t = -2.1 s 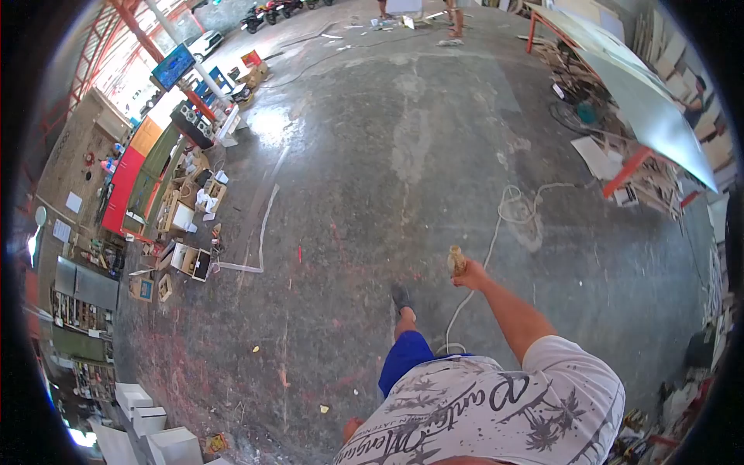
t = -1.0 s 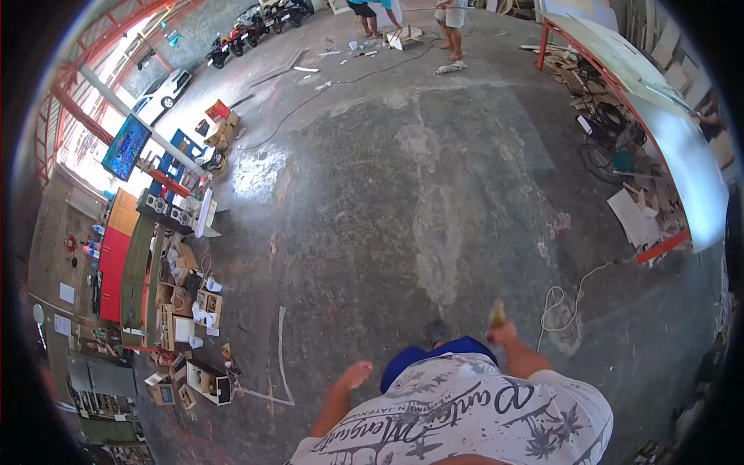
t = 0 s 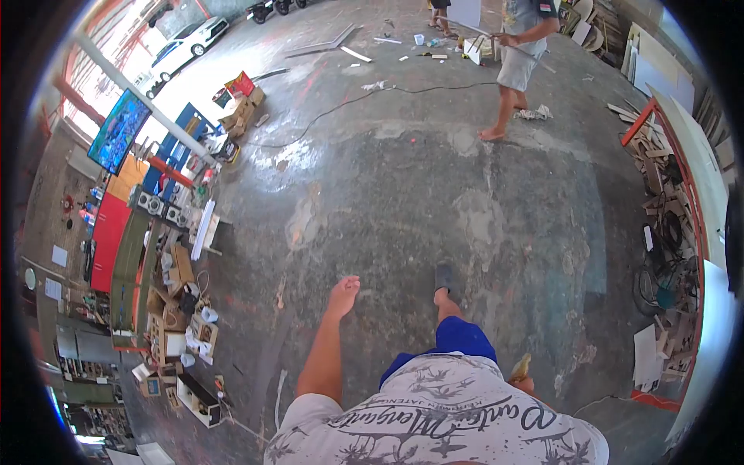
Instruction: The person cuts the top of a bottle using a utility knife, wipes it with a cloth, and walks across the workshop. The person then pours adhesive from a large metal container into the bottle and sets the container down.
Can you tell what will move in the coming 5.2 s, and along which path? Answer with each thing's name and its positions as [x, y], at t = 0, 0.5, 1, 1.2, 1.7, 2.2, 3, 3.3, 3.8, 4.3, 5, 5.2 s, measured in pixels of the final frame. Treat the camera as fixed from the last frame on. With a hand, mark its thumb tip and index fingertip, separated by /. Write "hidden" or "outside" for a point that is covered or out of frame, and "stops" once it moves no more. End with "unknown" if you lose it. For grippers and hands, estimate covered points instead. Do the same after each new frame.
small clear glue-stained bottle: [521, 371] [505, 186] [481, 137] [484, 119] [485, 104] [471, 46] [514, 59] [542, 52] [552, 51] [558, 38] [527, 14] [513, 0]
left hand: [359, 285]/[357, 283] [364, 273]/[368, 278] [378, 190]/[378, 197] [386, 130]/[385, 135] [388, 77]/[387, 82] [393, 71]/[393, 75] [441, 35]/[440, 39] [466, 34]/[465, 39] [490, 36]/[489, 39] [499, 27]/[498, 29] [524, 41]/[526, 44] [517, 28]/[516, 31]
right hand: [507, 384]/[517, 379] [494, 199]/[501, 196] [474, 147]/[482, 146] [473, 124]/[481, 126] [473, 107]/[478, 110] [464, 47]/[472, 49] [506, 56]/[512, 61] [534, 52]/[537, 53] [547, 50]/[548, 52] [554, 38]/[556, 40] [531, 15]/[525, 12] [518, 2]/outside

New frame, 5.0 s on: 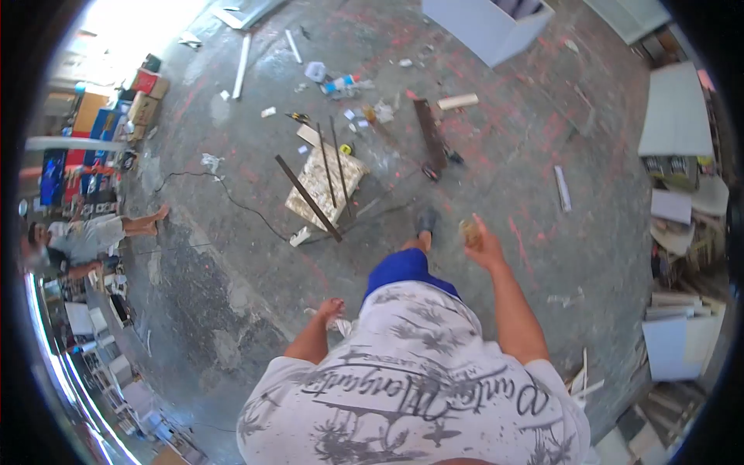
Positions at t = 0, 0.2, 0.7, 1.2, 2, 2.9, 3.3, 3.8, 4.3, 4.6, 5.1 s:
small clear glue-stained bottle: [470, 234] [424, 197] [405, 145] [437, 124] [545, 130] [610, 213] [631, 160] [638, 119] [636, 51] [619, 22] outside
left hand: [342, 298]/[345, 300] [370, 254]/[369, 253] [358, 269]/[358, 270] [419, 289]/[422, 291] [394, 241]/[396, 247] [538, 93]/[531, 95] [520, 102]/[515, 104] [574, 11]/[569, 12] [563, 22]/[561, 28] [560, 6]/[558, 11] outside
right hand: [468, 251]/[477, 218] [439, 214]/[430, 159] [419, 163]/[398, 115] [455, 145]/[440, 100] [544, 154]/[545, 134] [602, 213]/[603, 213] [624, 159]/[625, 161] [632, 113]/[631, 118] [631, 52]/[632, 53] [614, 22]/[615, 23] outside

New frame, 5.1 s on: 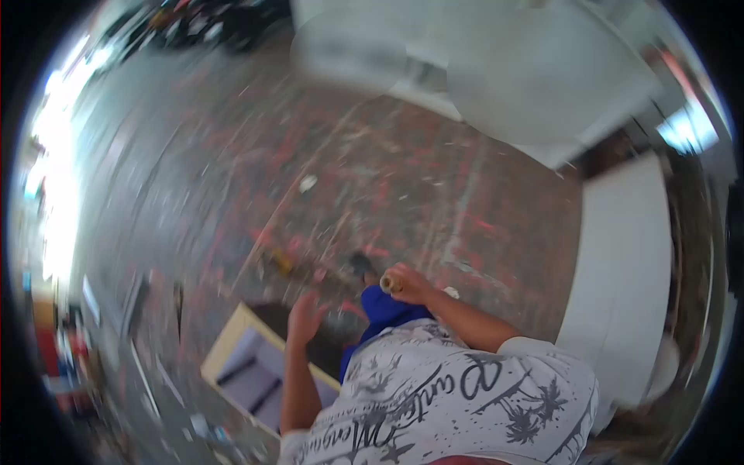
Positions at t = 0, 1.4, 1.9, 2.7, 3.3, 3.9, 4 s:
small clear glue-stained bottle: [391, 284] [280, 299] [283, 294] [255, 260] [289, 325] [433, 417] [448, 419]
yellow metal adhesive can with crusted spout: [280, 263] [271, 269] [281, 264] [260, 233] [274, 297] [393, 411] [407, 418]
stained square scraper plate: hidden [265, 274] [275, 279] [226, 249] [261, 328] [414, 438] [431, 443]
left hand: [327, 309]/[316, 295] [284, 297]/[273, 294] [287, 291]/[278, 290] [261, 251]/[261, 252] [289, 309]/[287, 310] [425, 416]/[419, 422] [440, 422]/[434, 426]
right hand: [393, 296]/[386, 276] [260, 266]/[253, 257] [272, 265]/[276, 262] [238, 217]/[240, 230] [257, 279]/[263, 294] [377, 428]/[388, 424] [393, 439]/[404, 433]

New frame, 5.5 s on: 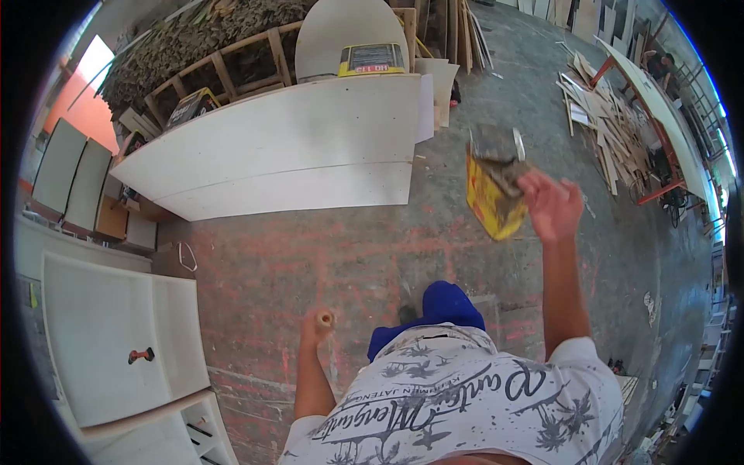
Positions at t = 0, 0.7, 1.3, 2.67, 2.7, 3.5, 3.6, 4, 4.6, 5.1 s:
small clear glue-stained bottle: [324, 321] [272, 168] [330, 41] [355, 44] stops
yellow metal adhesive can with crusted spout: [496, 189] [376, 15] [375, 11] [393, 9] [393, 9] [385, 12] [386, 13] [389, 17] [394, 26] [401, 22]
stained square scraper plate: [495, 143] outside [389, 5] [400, 0] [400, 0] [381, 13] [381, 12] [356, 20] [353, 58] [356, 58]
left hand: [332, 328]/[326, 314] [287, 164]/[271, 162] [339, 45]/[338, 39] [385, 2]/outside [386, 2]/outside [374, 6]/[375, 7] [372, 6]/[375, 6] [342, 15]/[346, 14] [340, 57]/[338, 51] [340, 30]/[342, 30]
right hand: [566, 182]/[532, 172] outside outside/[413, 0] [384, 19]/outside [384, 19]/outside [389, 22]/[413, 1] [389, 23]/[413, 2] [389, 27]/[420, 7] [387, 36]/[420, 23] [397, 27]/[431, 14]

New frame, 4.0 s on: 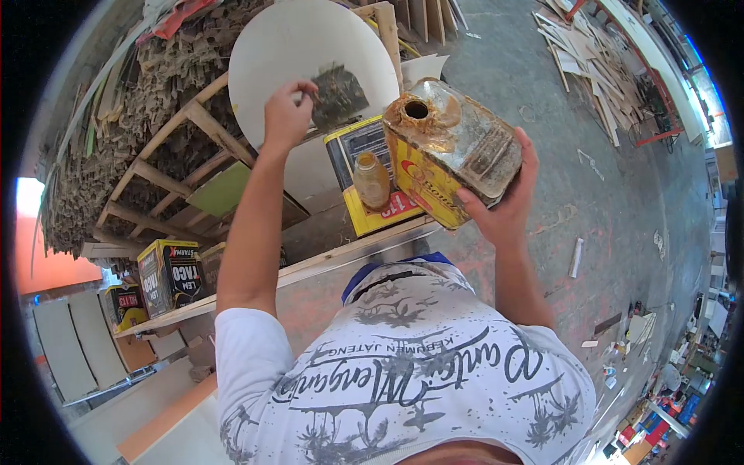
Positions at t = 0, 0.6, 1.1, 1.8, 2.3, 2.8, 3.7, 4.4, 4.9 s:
yellow metal adhesive can with crusted spout: [451, 152] [451, 152] [466, 146] [468, 132] [458, 135] [457, 128] [453, 138] [454, 140] [448, 145]
stained square scraper plate: [337, 96] [350, 157] stops
left hand: [308, 96]/[313, 90] [332, 169]/[320, 152] [337, 168]/[330, 148] [384, 209]/[358, 170] [388, 210]/[364, 175] [387, 215]/[361, 176] [384, 213]/[360, 177] [400, 271]/[393, 250] [434, 284]/[431, 191]
right hand: [461, 188]/[521, 132] [449, 191]/[506, 151] [474, 182]/[527, 130] [501, 181]/[540, 70] [495, 185]/[530, 61] [498, 182]/[524, 52] [481, 198]/[514, 60] [485, 197]/[524, 53] [488, 200]/[520, 58]

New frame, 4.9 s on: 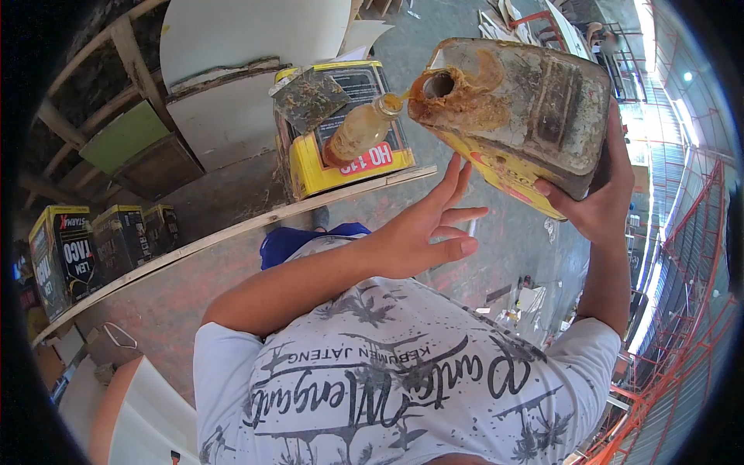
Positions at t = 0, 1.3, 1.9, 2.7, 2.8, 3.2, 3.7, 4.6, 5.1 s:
left hand: [473, 248]/[454, 153] [491, 234]/[471, 153] [487, 229]/[475, 150] [488, 215]/[480, 144] [489, 215]/[482, 146] [488, 212]/[484, 144] [491, 210]/[490, 143] stops
right hand: [540, 177]/[601, 92] [546, 175]/[610, 85] [549, 175]/[613, 73] [548, 174]/[610, 72] [548, 174]/[609, 71] [549, 170]/[609, 68] [559, 173]/[605, 71] [560, 173]/[613, 72] [561, 172]/[611, 69]

